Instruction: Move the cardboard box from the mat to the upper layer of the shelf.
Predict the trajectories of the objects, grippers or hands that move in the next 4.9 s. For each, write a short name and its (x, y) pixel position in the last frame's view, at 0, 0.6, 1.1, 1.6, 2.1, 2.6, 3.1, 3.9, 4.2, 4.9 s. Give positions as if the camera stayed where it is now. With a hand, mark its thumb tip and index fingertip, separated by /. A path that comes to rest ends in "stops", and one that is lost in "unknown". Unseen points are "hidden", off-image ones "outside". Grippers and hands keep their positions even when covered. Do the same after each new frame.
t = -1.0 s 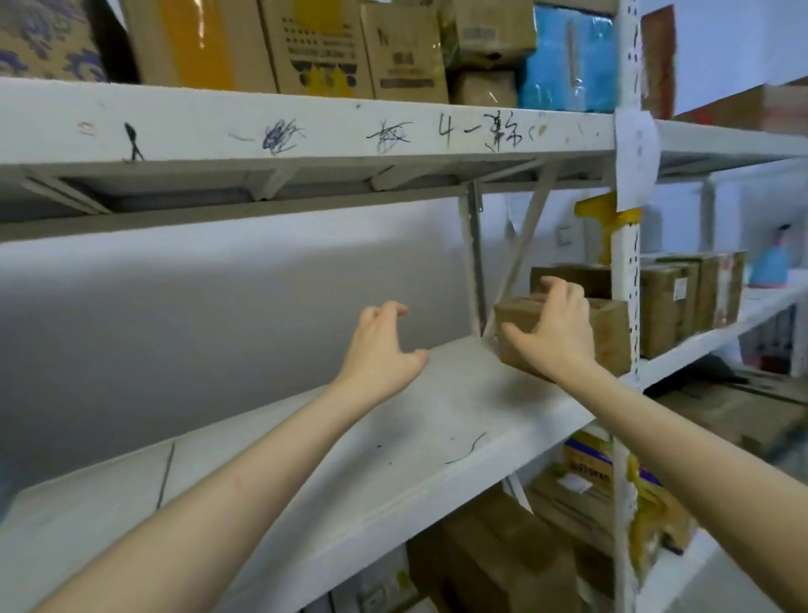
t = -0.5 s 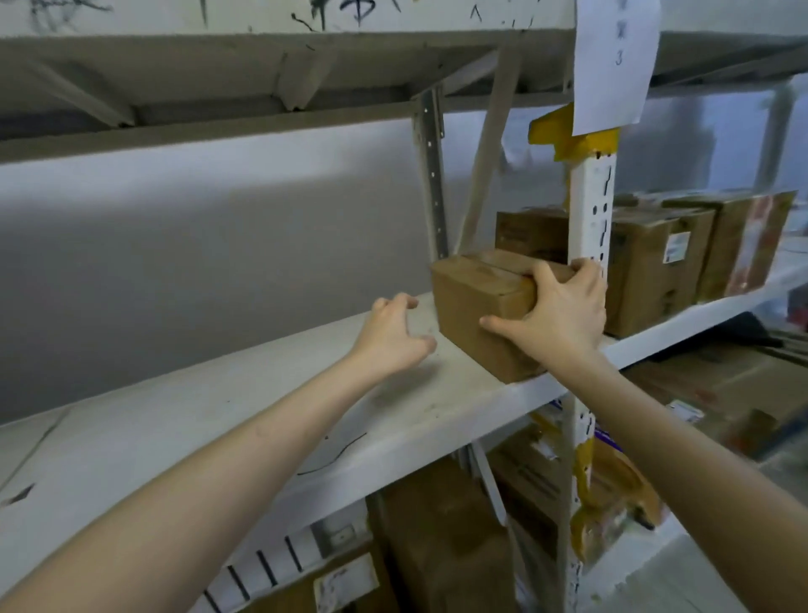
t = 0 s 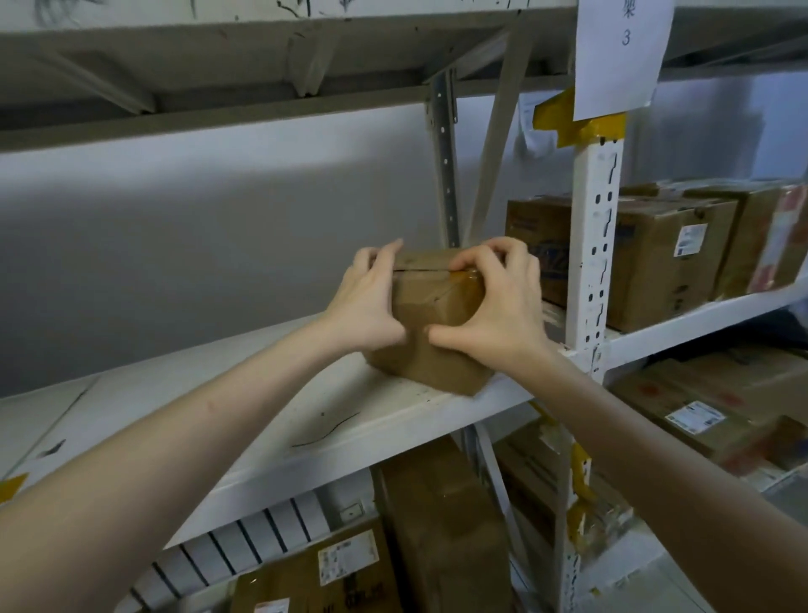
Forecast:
small brown cardboard box: (436, 321) (133, 398) hidden hidden hidden hidden hidden outside outside hidden
left hand: (407, 330)/(400, 239) (200, 405)/(225, 237) outside unknown
right hand: (426, 328)/(453, 268) (182, 384)/(180, 226) outside unknown

